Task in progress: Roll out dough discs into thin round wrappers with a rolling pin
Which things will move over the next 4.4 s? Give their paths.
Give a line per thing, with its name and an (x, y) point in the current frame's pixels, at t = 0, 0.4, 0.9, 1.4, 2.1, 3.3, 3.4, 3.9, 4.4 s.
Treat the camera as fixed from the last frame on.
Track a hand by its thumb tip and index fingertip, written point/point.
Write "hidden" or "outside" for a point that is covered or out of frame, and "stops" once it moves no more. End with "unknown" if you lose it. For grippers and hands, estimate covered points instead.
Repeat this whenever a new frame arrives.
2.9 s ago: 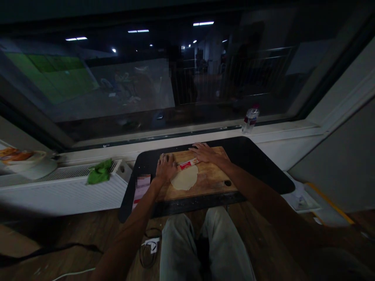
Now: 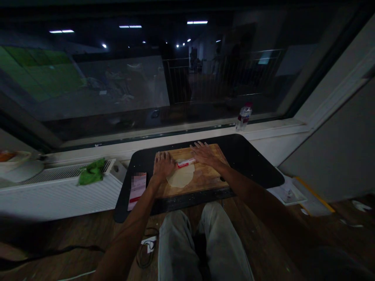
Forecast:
wooden rolling pin with red label: (185, 163) (184, 163) (185, 164) (188, 168) (189, 173) (192, 181) (192, 181) (189, 177) (188, 176)
left hand: (171, 159)/(168, 153) (171, 161)/(165, 155) (171, 162)/(167, 155) (173, 168)/(169, 159) (174, 176)/(171, 167) (173, 189)/(176, 179) (173, 189)/(176, 179) (177, 184)/(174, 173) (178, 184)/(175, 173)
right hand: (191, 152)/(190, 146) (187, 149)/(184, 143) (194, 155)/(190, 147) (199, 160)/(195, 152) (201, 168)/(199, 160) (208, 183)/(203, 170) (208, 183)/(203, 170) (200, 174)/(199, 163) (184, 182)/(185, 166)

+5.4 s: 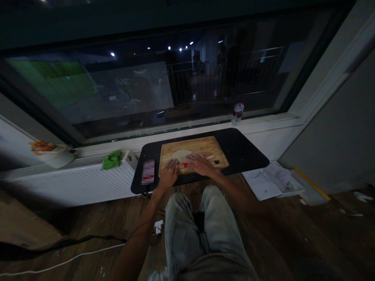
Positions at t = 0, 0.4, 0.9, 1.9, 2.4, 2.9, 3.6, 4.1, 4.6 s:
left hand: (177, 165)/(179, 161) (179, 170)/(182, 165) (178, 170)/(182, 165) (183, 170)/(180, 161) (184, 169)/(180, 161) (182, 168)/(180, 161) (183, 168)/(180, 161) (179, 166)/(181, 160) (182, 170)/(181, 161)

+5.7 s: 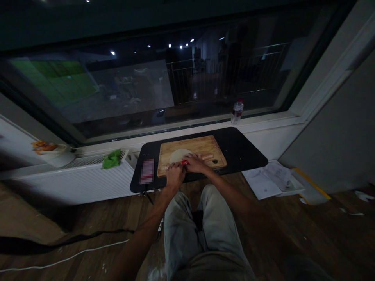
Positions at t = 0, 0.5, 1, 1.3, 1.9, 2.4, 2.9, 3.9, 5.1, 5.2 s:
wooden rolling pin with red label: (186, 162) (187, 162) (187, 161) (187, 163) (187, 165) (188, 167) (186, 162) (186, 144) (186, 148) (186, 149)
left hand: (182, 168)/(182, 169) (181, 171)/(185, 169) (184, 174)/(186, 172) (175, 168)/(179, 164) (175, 163)/(173, 156) (175, 166)/(175, 158) (174, 158)/(174, 150) (181, 170)/(173, 154) (170, 166)/(172, 164) (170, 165)/(173, 163)
right hand: (185, 167)/(181, 160) (182, 166)/(182, 158) (185, 167)/(181, 162) (186, 166)/(180, 158) (189, 172)/(183, 160) (188, 178)/(184, 163) (184, 161)/(182, 155) (188, 149)/(186, 144) (188, 152)/(188, 149) (188, 154)/(188, 151)

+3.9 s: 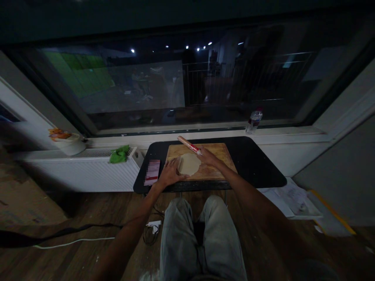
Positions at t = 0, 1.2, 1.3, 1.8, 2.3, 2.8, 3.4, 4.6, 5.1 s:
wooden rolling pin with red label: (195, 149) (194, 153) (195, 155) (194, 160) (190, 158) (189, 160) (190, 163) (187, 168) (188, 164)
left hand: (186, 175)/(181, 158) (176, 170)/(178, 168) (176, 169)/(179, 167) (174, 164)/(176, 165) unknown
right hand: (196, 155)/(195, 149) (196, 158)/(196, 155) (196, 160)/(196, 157) (199, 165)/(197, 159) (192, 161)/(192, 157) (192, 162)/(188, 156) (199, 159)/(198, 153) (196, 168)/(198, 160) (197, 159)/(199, 151)

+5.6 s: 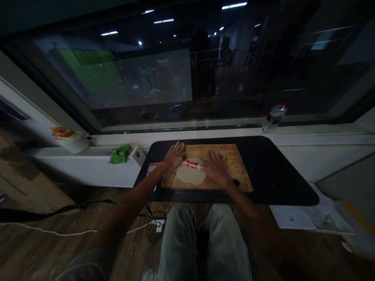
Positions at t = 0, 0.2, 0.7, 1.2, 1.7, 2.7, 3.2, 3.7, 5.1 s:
wooden rolling pin with red label: (193, 165) (191, 167) (189, 169) (187, 173) (189, 178) (195, 163) (195, 163) (192, 168) (186, 176)
left hand: (183, 152)/(185, 145) (181, 155)/(184, 147) (176, 160)/(179, 150) (172, 167)/(174, 159) (172, 168)/(175, 160) (187, 147)/(188, 142) (186, 149)/(188, 144) (184, 154)/(187, 149) (175, 168)/(176, 157)
right hand: (203, 160)/(205, 151) (202, 164)/(206, 155) (198, 170)/(203, 161) (196, 180)/(200, 166) (192, 189)/(197, 173) (205, 151)/(208, 144) (205, 153)/(208, 146) (202, 163)/(208, 156) (190, 191)/(191, 175)

